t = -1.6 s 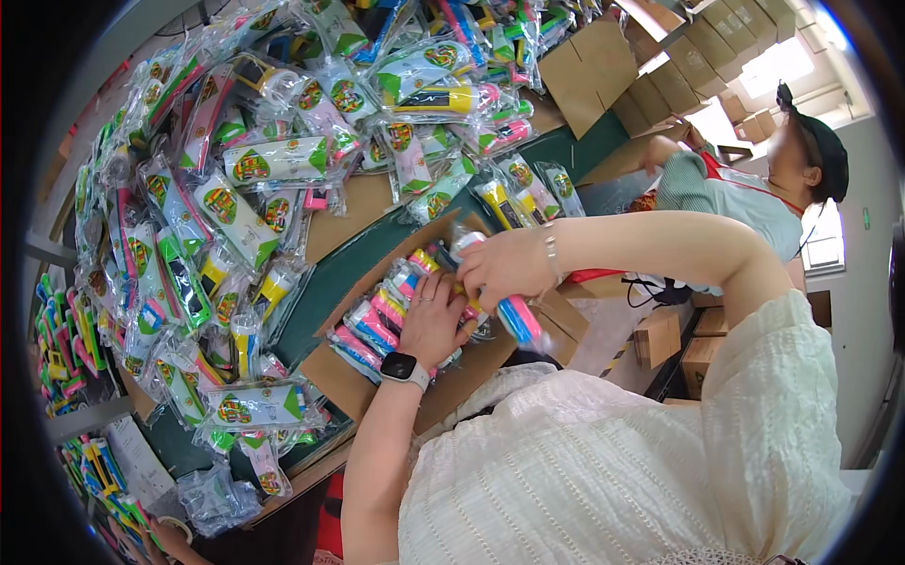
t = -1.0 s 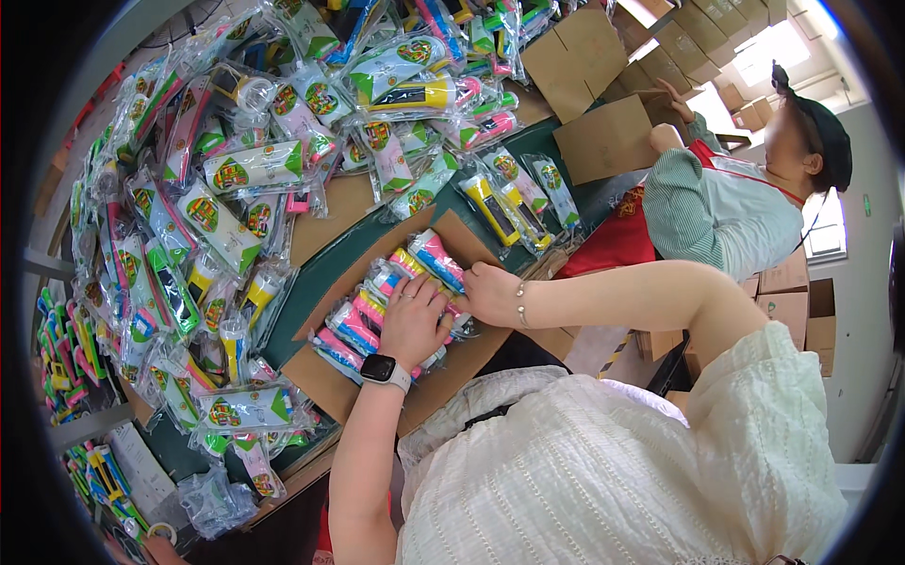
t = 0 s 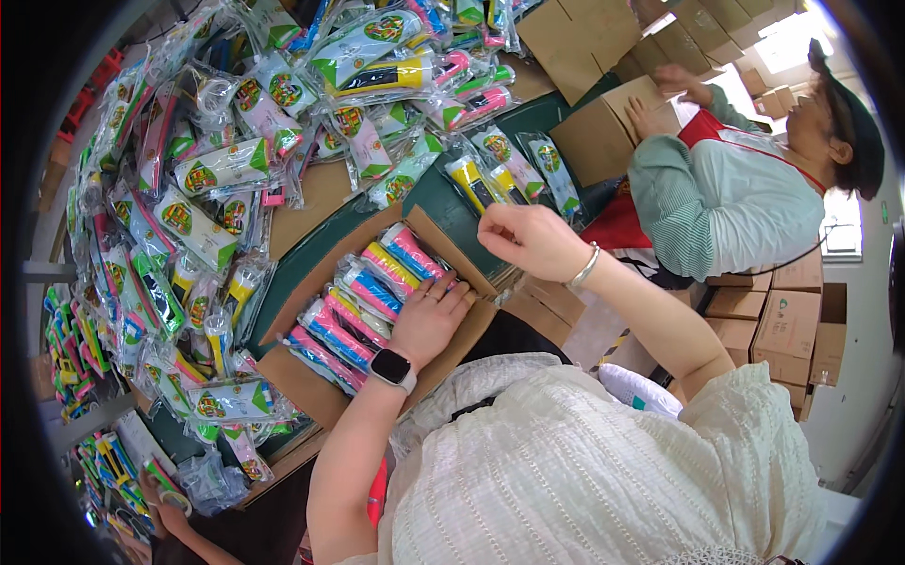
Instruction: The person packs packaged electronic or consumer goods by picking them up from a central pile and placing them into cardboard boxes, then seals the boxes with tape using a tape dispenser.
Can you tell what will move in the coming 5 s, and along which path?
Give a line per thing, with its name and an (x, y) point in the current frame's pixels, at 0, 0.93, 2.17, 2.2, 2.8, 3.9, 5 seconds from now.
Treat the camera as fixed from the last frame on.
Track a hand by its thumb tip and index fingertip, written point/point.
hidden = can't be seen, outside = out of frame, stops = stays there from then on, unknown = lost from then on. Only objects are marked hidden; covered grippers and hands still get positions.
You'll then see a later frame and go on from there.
brown cardboard box: (373, 314) (376, 315) (371, 318) (373, 316) (380, 325) (396, 315) (387, 304)
left hand: (459, 316)/(468, 297) (446, 319)/(456, 296) (427, 338)/(429, 307) (419, 346)/(417, 312) (421, 366)/(428, 320) (348, 290)/(329, 279) (346, 304)/(304, 275)
right hand: (486, 241)/(491, 235) (457, 257)/(464, 263) (444, 246)/(433, 229) (442, 242)/(431, 217) (420, 289)/(429, 232) (381, 283)/(357, 266) (396, 274)/(393, 239)

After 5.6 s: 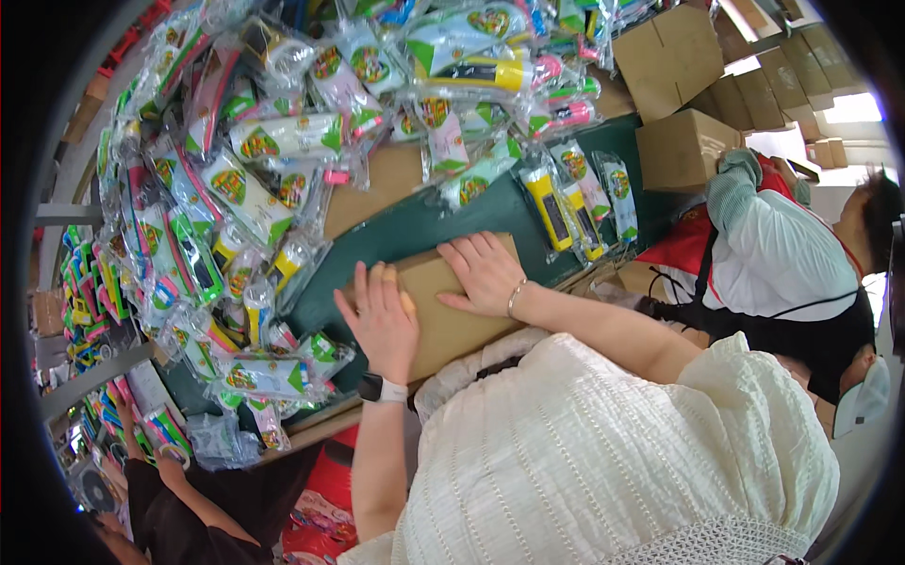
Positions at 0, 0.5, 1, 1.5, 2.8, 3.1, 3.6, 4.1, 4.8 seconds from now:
brown cardboard box: (436, 304) (447, 315) (451, 313) (446, 317) (456, 305) (460, 307) (454, 320) (433, 321) (427, 321)
red tape dispenser: hidden hidden outside (485, 335) (464, 336) (471, 321) (608, 264) (614, 188) hidden
left hand: (405, 294)/(384, 272) (411, 309)/(397, 295) (409, 299)/(394, 283) (410, 302)/(396, 285) (374, 349)/(365, 348) (398, 286)/(396, 279) (381, 307)/(380, 297) (532, 315)/(524, 307) (551, 325)/(557, 302)

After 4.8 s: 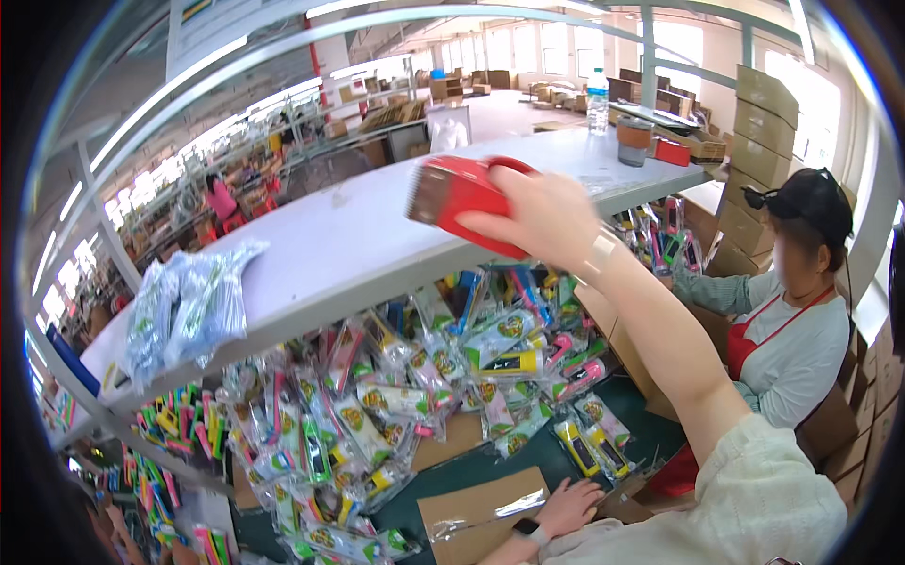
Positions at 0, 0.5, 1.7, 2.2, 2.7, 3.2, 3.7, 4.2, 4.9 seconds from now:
brown cardboard box: (484, 518) (472, 502) (624, 539) (647, 521) stops
red tape dispenser: (470, 202) (439, 162) (439, 162) (439, 162) (439, 162) (439, 162) (439, 162) (439, 162) (459, 180)
brown cardboard box: (658, 279) (658, 279) (658, 279) (508, 433) (469, 537) (508, 532) (466, 511) (468, 504) (484, 514)
left hand: (587, 512)/(593, 494) (408, 518)/(417, 509) (578, 513)/(565, 492) (545, 526)/(539, 506) (361, 551)/(347, 535) outside/(402, 548) outside/(445, 556) (427, 530)/(374, 502) (429, 518)/(401, 502)
right hand: (469, 226)/(507, 203) (462, 299)/(476, 265) (664, 545)/(682, 543) (606, 534)/(601, 501) (570, 529)/(548, 518) (538, 475)/(544, 468) outside/(540, 542) (511, 459)/(504, 428) (458, 176)/(488, 148)

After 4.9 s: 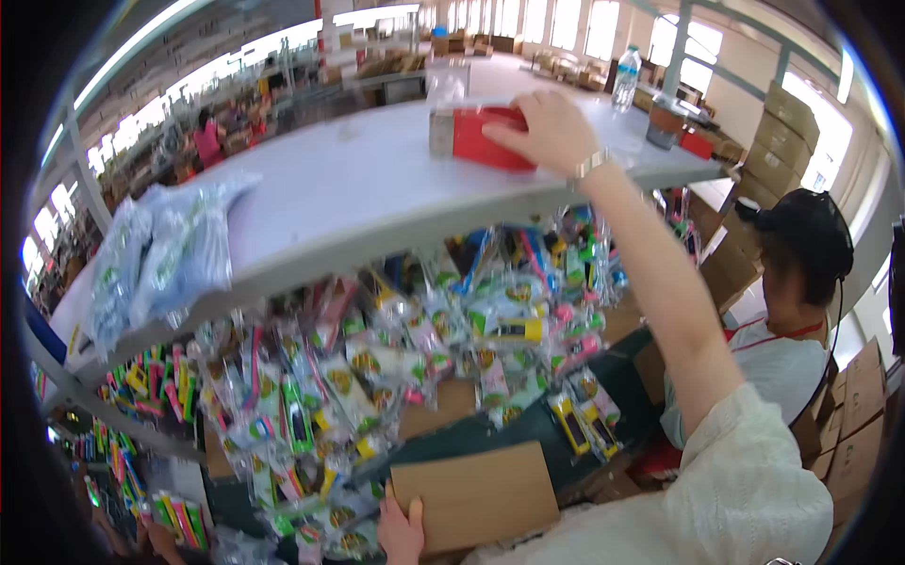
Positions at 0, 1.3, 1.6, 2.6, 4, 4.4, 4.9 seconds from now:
red tape dispenser: (484, 137) (514, 493) (524, 488) (588, 462) (684, 156) stops
brown cardboard box: (474, 494) (458, 485) (477, 487) (485, 487) (486, 492) (490, 506) (504, 495)
bagged flashlight with white-green card: (353, 533) (353, 533) (353, 533) (353, 533) (353, 533) (353, 533) (373, 514)
left hand: (418, 499)/(387, 481) (380, 508)/(383, 506) (399, 501)/(396, 503) (410, 470)/(392, 447) (395, 513)/(408, 510) (389, 540)/(400, 527) (376, 514)/(365, 525)
right hand: (489, 132)/(520, 108) (515, 494)/(526, 477) (521, 490)/(537, 475) (583, 460)/(594, 446) (552, 419)/(543, 431) (582, 459)/(571, 470) (365, 497)/(348, 481)

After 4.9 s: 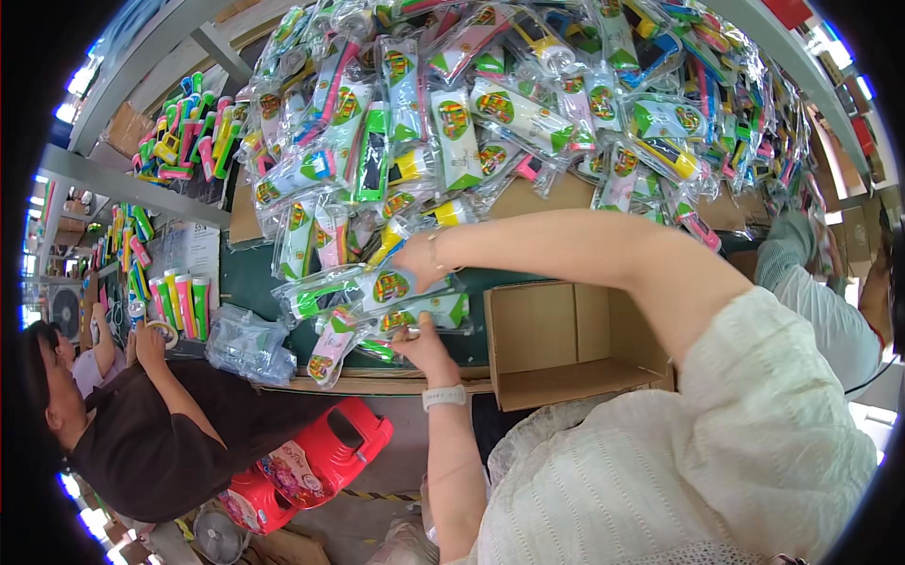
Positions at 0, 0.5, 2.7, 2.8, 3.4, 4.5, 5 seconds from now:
bagged flashlight with white-green card: (385, 287) (483, 325) (532, 332) (533, 331) (540, 321) stops
bagged flashlight with white-green card: (417, 315) (407, 361) (516, 326) stops
bagged green and pink flashlight: hidden hidden (398, 307) (398, 307) (442, 297) (579, 311) (551, 315)
bagged yellow and pink flashlight: (331, 347) (331, 347) (331, 347) (331, 347) (375, 311) (474, 337) (485, 340)
left hand: (422, 315)/(401, 326) (431, 329)/(406, 321) (490, 358)/(465, 321) (477, 357)/(455, 320) (391, 333)/(341, 325) (483, 346)/(487, 329) (499, 352)/(500, 337)
right hand: (421, 291)/(404, 267) (523, 359)/(500, 290) (526, 334)/(542, 323) (530, 338)/(552, 327) (436, 299)/(426, 298) (580, 341)/(566, 339) (539, 317)/(563, 305)

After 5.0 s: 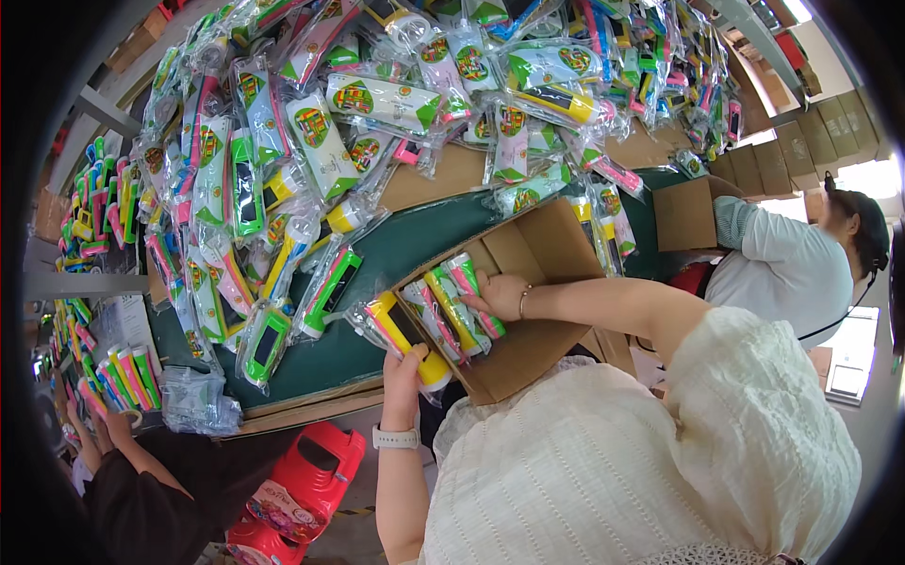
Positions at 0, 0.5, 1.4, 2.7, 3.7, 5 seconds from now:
bagged green and pink flashlight: (475, 295) (469, 297) (453, 301) stops
bagged yellow and pink flashlight: (406, 339) (433, 270) (483, 287) (466, 289) stops
bagged green and pink flashlight: (331, 288) (331, 288) (351, 260) (496, 281) (484, 281) (484, 281)
bagged green and yellow flashlight: (266, 346) (266, 346) (266, 346) (266, 346) (519, 268) hidden
bagged yellow and blue flashlight: (344, 219) (344, 219) (344, 219) (344, 219) (344, 219) (367, 296)
left hand: (423, 349)/(423, 332) (416, 283)/(361, 223) (373, 271)/(343, 244) (353, 345)/(323, 315) (496, 323)/(499, 296) (356, 315)/(336, 297)
right hand: (462, 301)/(486, 283) (439, 308)/(408, 247) (464, 292)/(486, 274) (479, 278)/(502, 264) (507, 282)/(526, 264) (266, 245)/(264, 240)

